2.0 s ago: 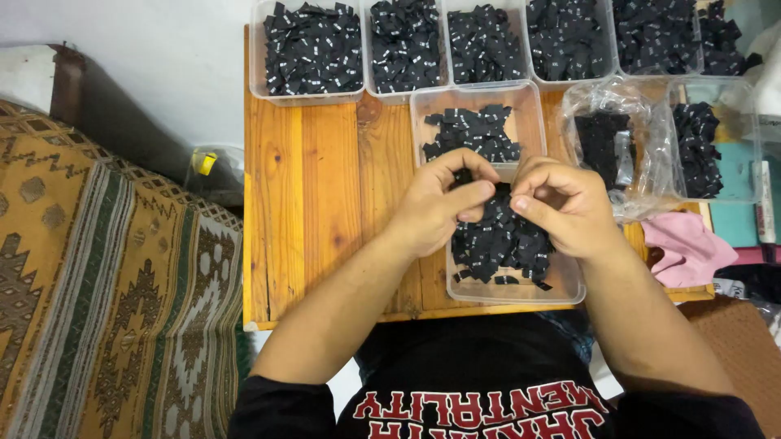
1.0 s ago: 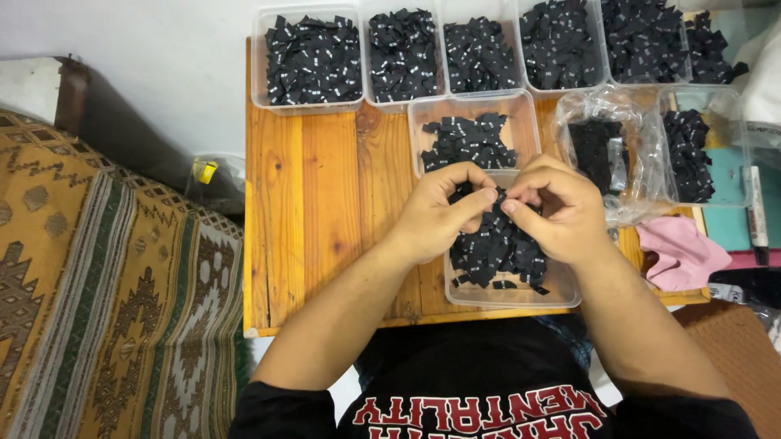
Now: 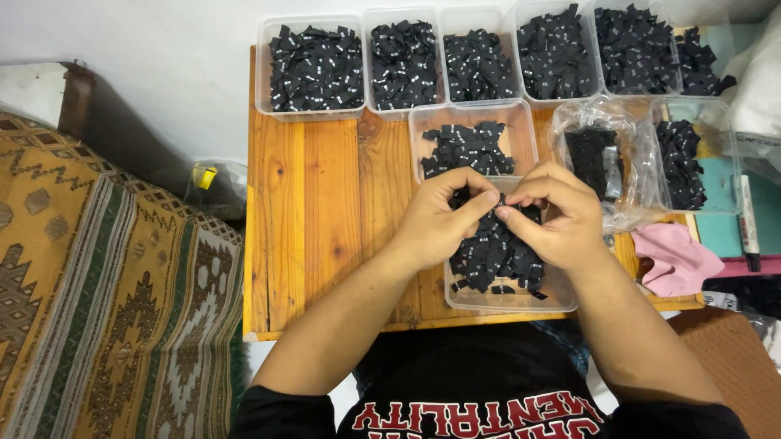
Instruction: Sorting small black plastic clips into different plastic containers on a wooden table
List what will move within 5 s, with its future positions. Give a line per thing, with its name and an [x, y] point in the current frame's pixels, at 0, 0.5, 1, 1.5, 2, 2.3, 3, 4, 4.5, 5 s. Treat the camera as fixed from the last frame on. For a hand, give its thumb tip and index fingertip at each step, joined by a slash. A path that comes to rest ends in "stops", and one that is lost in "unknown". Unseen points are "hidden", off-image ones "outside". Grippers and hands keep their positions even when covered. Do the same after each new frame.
bunch of small black clips: [460, 198] [457, 215] [464, 187] [447, 154] [484, 130] [495, 138] hidden hidden hidden hidden
left hand: [493, 192]/[497, 192] [469, 194]/[495, 190] [478, 195]/[483, 190] [453, 141]/[449, 133] [483, 103]/[491, 109] [494, 117]/[504, 129] [458, 170]/[470, 163] [411, 133]/[420, 132] [367, 116]/[375, 110] [375, 121]/[387, 117]
right hand: [493, 205]/[504, 200] [497, 216]/[504, 213] [513, 191]/[518, 185] [567, 182]/[565, 179] [554, 208]/[554, 208] [552, 209]/[553, 207] [521, 212]/[519, 201] [491, 250]/[497, 251] [484, 283]/[458, 225] [506, 256]/[483, 238]

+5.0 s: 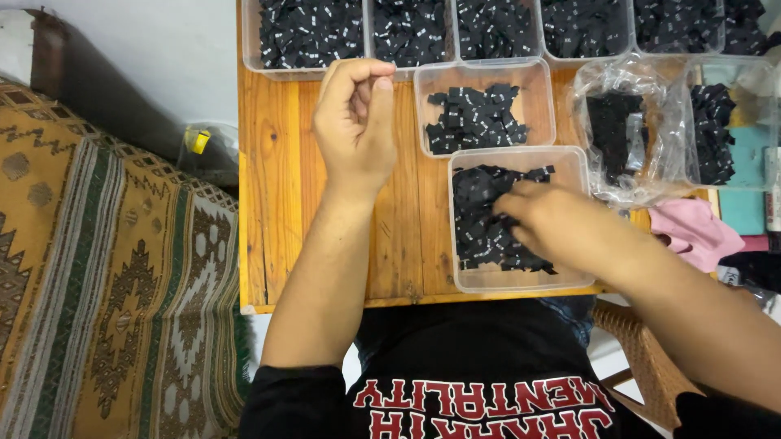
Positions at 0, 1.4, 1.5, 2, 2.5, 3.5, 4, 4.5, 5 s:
small stack of black clips: hidden hidden hidden hidden hidden [495, 157] [493, 151] [493, 164] [510, 181]
left hand: [380, 81]/[394, 76] [476, 166]/[473, 148] [469, 166]/[472, 151] [458, 159]/[472, 151] [474, 161]/[480, 154] [484, 157]/[500, 154] [474, 148]/[494, 150] [491, 171]/[504, 160] [506, 187]/[518, 183]
right hand: [517, 232]/[493, 213] [486, 235]/[477, 224] [498, 236]/[502, 226] [483, 224]/[484, 221] [487, 208]/[477, 203] [485, 236]/[480, 224] [463, 242]/[473, 244] [508, 204]/[511, 188] [501, 197]/[523, 188]

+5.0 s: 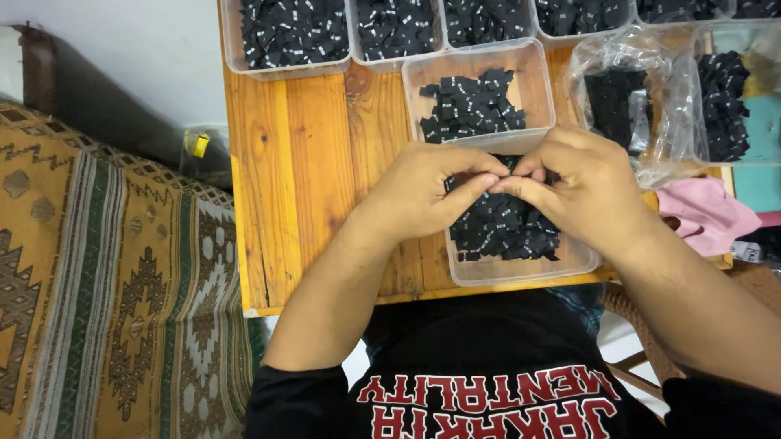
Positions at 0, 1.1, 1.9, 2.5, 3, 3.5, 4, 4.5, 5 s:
small stack of black clips: [503, 173] [493, 166] [481, 141] [485, 146] [496, 167] [489, 166] [485, 144] [481, 150] [496, 162]
left hand: [497, 180]/[510, 175] [482, 166]/[496, 161] [464, 136]/[472, 141] [471, 139]/[483, 146] [488, 174]/[497, 155] [492, 178]/[492, 147] [475, 151]/[481, 124] [475, 150]/[486, 137] [482, 166]/[494, 168]
right hand: [495, 189]/[518, 178] [498, 171]/[507, 167] [467, 224]/[463, 215] [463, 220]/[460, 220] [492, 181]/[503, 174] [499, 187]/[490, 167] [456, 244]/[459, 226] [466, 220]/[470, 216] [512, 188]/[507, 182]

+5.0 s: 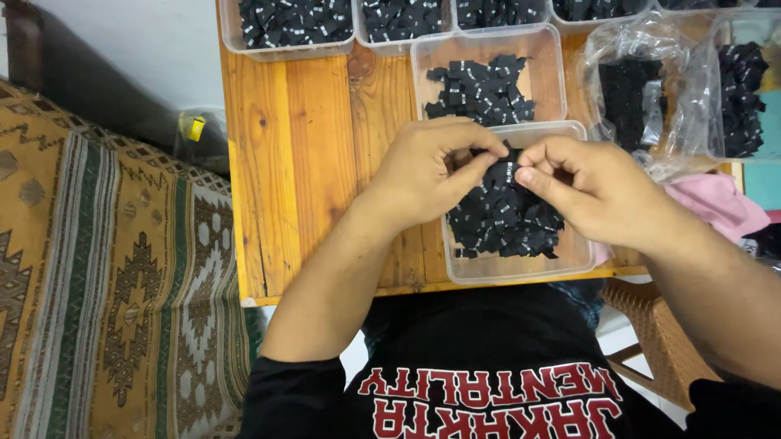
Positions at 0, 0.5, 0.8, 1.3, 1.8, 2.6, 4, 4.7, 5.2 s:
small stack of black clips: [508, 152] [504, 159] [506, 155] [508, 174] [502, 160] [499, 146] [492, 126] [501, 144] [498, 149]
left hand: [493, 156]/[506, 158] [508, 172]/[511, 157] [500, 163]/[509, 151] [506, 176]/[515, 168] [506, 174]/[514, 150] [500, 151]/[505, 145] [498, 145]/[494, 116] [489, 153]/[511, 131] [502, 158]/[509, 132]
right hand: [522, 179]/[517, 173] [521, 173]/[520, 166] [532, 161]/[525, 148] [515, 189]/[505, 131] [512, 172]/[510, 158] [526, 173]/[524, 143] [539, 161]/[549, 119] [514, 155]/[518, 118] [539, 135]/[522, 127]

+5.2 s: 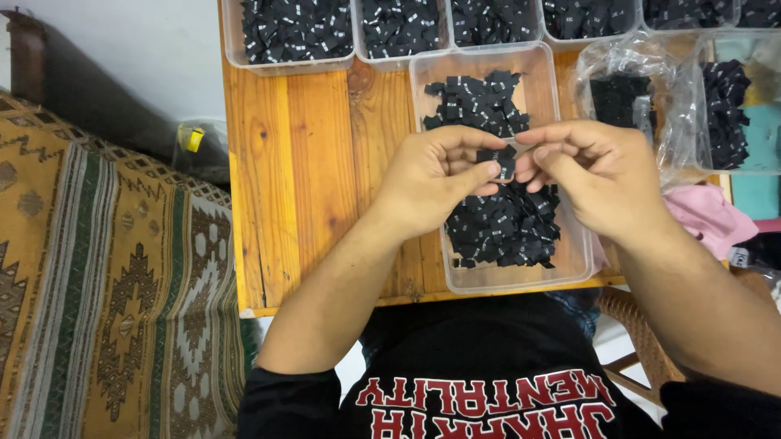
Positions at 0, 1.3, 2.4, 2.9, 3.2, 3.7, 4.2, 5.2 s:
small stack of black clips: [495, 162] [489, 149] [495, 178] [489, 176] [482, 144] [461, 142] [436, 145] [442, 154]
left hand: [500, 171]/[506, 147] [488, 156]/[495, 129] [496, 180]/[508, 162] [494, 185]/[499, 166] [482, 158]/[486, 128] [456, 145]/[473, 132] [436, 116]/[444, 139] [446, 116]/[470, 145]
right hand: [535, 149]/[519, 142] [483, 239]/[488, 237] [523, 186]/[516, 192] [524, 171]/[550, 203] [487, 246]/[470, 239] [478, 253]/[469, 244] [473, 251]/[481, 250] [477, 231]/[472, 229]

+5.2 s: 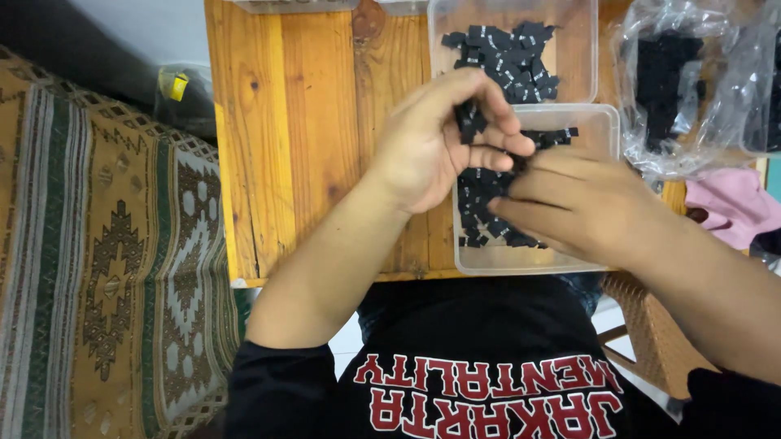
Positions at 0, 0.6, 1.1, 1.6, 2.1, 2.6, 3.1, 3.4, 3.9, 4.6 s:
small stack of black clips: [470, 121] [496, 143] [464, 99] [467, 122] [473, 139] [499, 150] [482, 117] [476, 125] [481, 122] [494, 135]
left hand: [479, 74]/[505, 111] [532, 161]/[548, 159] [505, 109]/[505, 101] [487, 88]/[494, 97] [502, 109]/[508, 114] [541, 181]/[546, 180] [509, 131]/[514, 126] [514, 115]/[519, 125] [516, 114]/[520, 132] [534, 142]/[524, 154]
right hand: [500, 211]/[495, 208] [564, 186]/[546, 182] [541, 210]/[520, 207] [499, 244]/[476, 244] [505, 221]/[507, 215] [548, 186]/[547, 180] [499, 231]/[483, 222] [492, 232]/[494, 235] [518, 216]/[508, 198] [528, 171]/[536, 160]

